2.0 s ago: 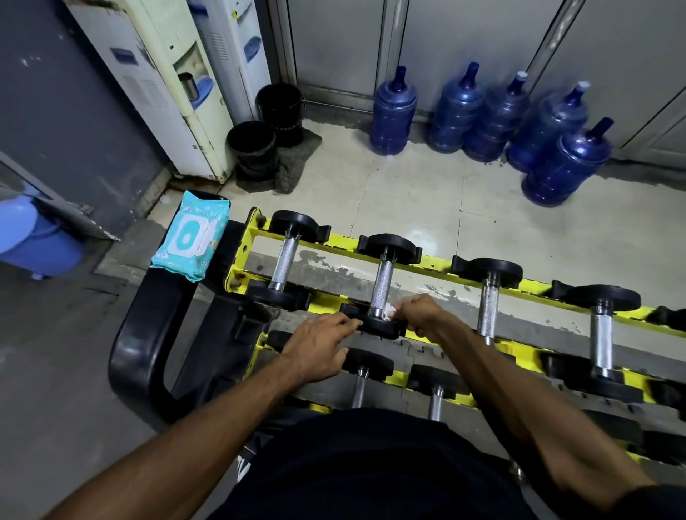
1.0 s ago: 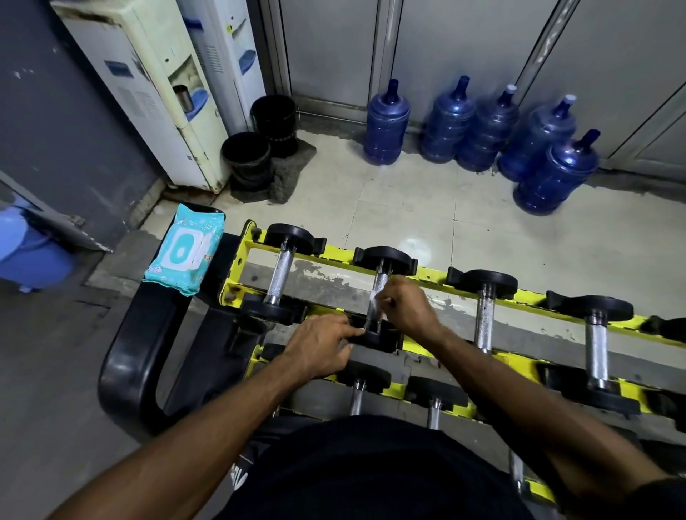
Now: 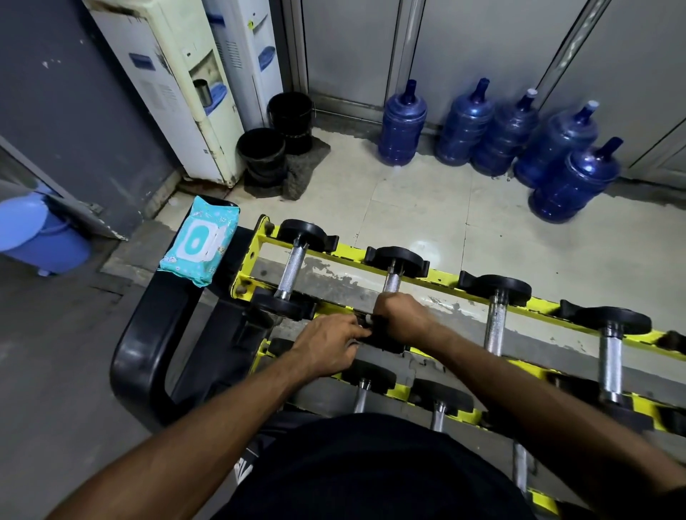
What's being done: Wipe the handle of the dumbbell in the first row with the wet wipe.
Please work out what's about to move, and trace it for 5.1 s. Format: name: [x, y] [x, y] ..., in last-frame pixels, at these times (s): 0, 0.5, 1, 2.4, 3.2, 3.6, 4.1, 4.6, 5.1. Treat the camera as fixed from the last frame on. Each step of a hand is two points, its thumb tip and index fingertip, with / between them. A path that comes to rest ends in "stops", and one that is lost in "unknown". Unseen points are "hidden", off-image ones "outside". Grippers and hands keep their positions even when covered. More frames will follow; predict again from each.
small white wet wipe: [395, 299] [399, 301] [401, 291] [386, 300] [393, 271] [391, 283] [389, 298] [397, 311] [406, 284]
right hand: [375, 322]/[378, 321] [395, 304]/[401, 300] [399, 295]/[399, 291] [387, 302]/[391, 303] [394, 275]/[394, 269] [375, 296]/[377, 295] [391, 304]/[392, 301] [399, 316]/[396, 315] [400, 296]/[407, 287]

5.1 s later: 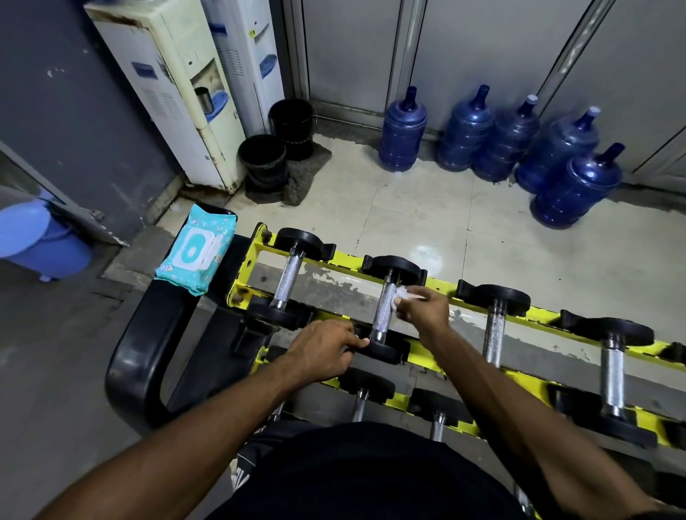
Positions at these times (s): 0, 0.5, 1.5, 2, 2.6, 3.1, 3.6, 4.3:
small white wet wipe: [403, 294] [396, 292] hidden hidden [390, 280] [387, 297] [384, 314] [399, 303]
right hand: [396, 305]/[404, 296] [393, 294]/[395, 291] [373, 325]/[370, 318] [395, 294]/[396, 289] [397, 292]/[392, 278] [369, 301]/[370, 298] [387, 316]/[386, 316] [396, 310]/[397, 301]

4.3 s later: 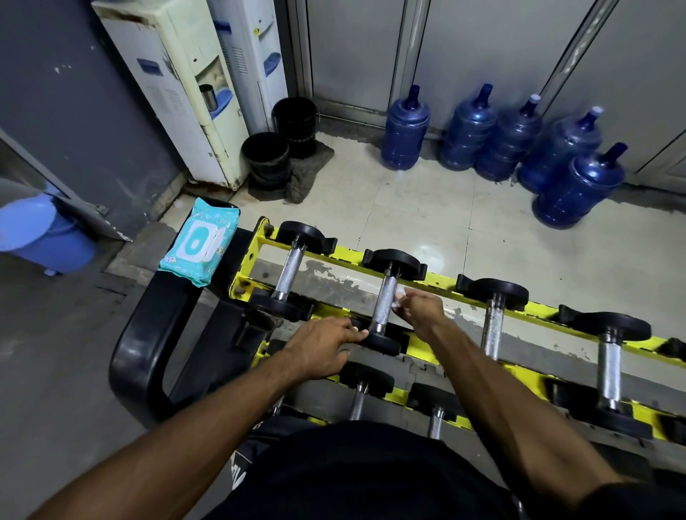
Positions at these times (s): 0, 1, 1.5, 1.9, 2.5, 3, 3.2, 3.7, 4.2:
small white wet wipe: [399, 296] [397, 301] [397, 304] [386, 319] [392, 312] [396, 306] [393, 320] [400, 330] [400, 367]
left hand: [350, 344]/[370, 322] [350, 343]/[368, 324] [350, 342]/[368, 324] [350, 343]/[368, 326] [349, 351]/[367, 326] [350, 352]/[366, 323] [352, 355]/[366, 323] [387, 349]/[383, 314] [399, 380]/[396, 361]
right hand: [396, 303]/[397, 294] [372, 304]/[373, 303] [395, 313]/[395, 300] [390, 328]/[393, 327] [368, 318]/[370, 314] [397, 319]/[398, 309] [392, 336]/[398, 325] [405, 337]/[403, 329] [404, 379]/[403, 363]

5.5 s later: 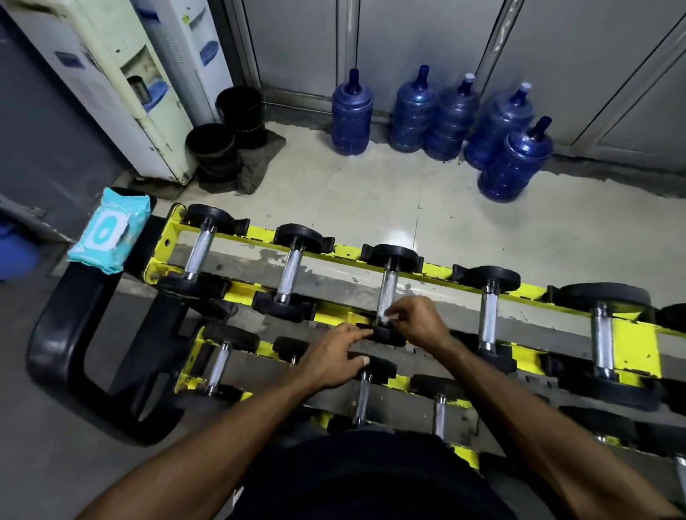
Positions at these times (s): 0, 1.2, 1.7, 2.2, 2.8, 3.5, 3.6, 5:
small white wet wipe: [386, 317] [393, 319] [394, 321] [391, 302] [372, 317] [383, 307] [386, 312] hidden
left hand: [369, 356]/[370, 326] [365, 346]/[377, 327] [366, 341]/[375, 326] [365, 340]/[375, 324] [358, 346]/[375, 326] [351, 356]/[373, 327] [351, 356]/[373, 327] [356, 352]/[372, 330]
right hand: [390, 321]/[387, 313] [403, 328]/[386, 329] [397, 328]/[394, 327] [392, 306]/[394, 294] [379, 317]/[371, 312] [385, 307]/[380, 302] [387, 316]/[383, 308] [372, 316]/[367, 314]

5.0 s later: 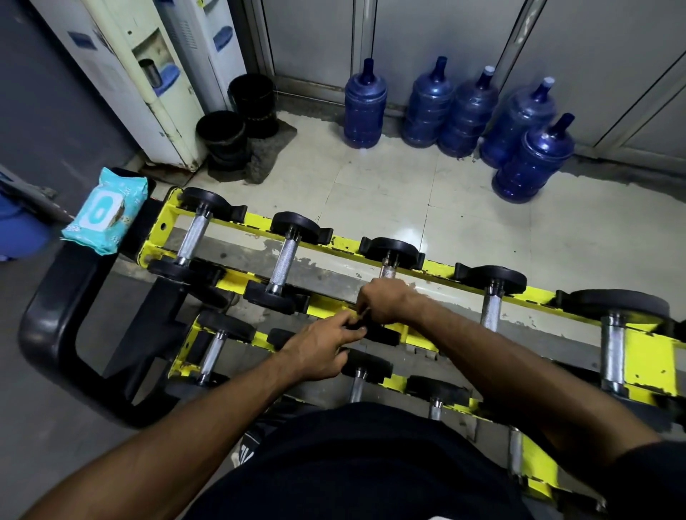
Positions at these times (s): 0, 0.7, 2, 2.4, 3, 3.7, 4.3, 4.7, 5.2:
small white wet wipe: hidden [396, 285] [376, 299] hidden hidden hidden hidden [399, 291] [393, 301]
left hand: [346, 348]/[365, 326] [348, 346]/[367, 324] [353, 339]/[368, 325] [352, 340]/[367, 326] [353, 340]/[368, 326] [354, 339]/[369, 326] stops
right hand: [366, 312]/[361, 309] [392, 287]/[398, 284] [374, 304]/[370, 293] [395, 278]/[392, 271] [387, 276]/[377, 270] [376, 288]/[371, 288] [394, 281]/[393, 272] [396, 299]/[393, 293] [396, 303]/[393, 298]

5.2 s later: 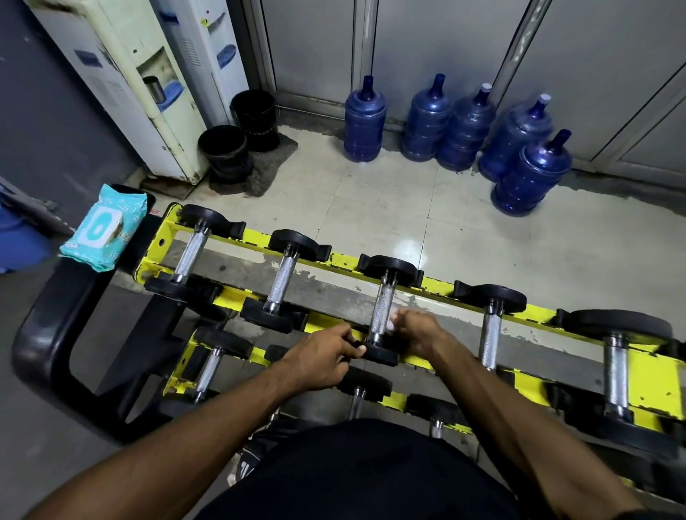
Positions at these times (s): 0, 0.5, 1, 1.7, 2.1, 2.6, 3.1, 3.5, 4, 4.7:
small white wet wipe: [391, 321] [379, 320] [385, 311] [394, 299] [375, 334] [381, 335] [386, 336] [388, 337] [385, 337] [381, 337]
left hand: [355, 356]/[365, 348] [354, 358]/[365, 349] [343, 369]/[359, 354] [345, 370]/[365, 347] [347, 370]/[364, 346] [346, 377]/[363, 347] stops
right hand: [394, 322]/[392, 317] [382, 323]/[381, 322] [370, 302]/[370, 302] [387, 306]/[395, 298] [380, 340]/[383, 338] [365, 333]/[362, 332] [393, 338]/[390, 343] [393, 342]/[388, 346] [367, 332]/[365, 330] [382, 341]/[388, 340]

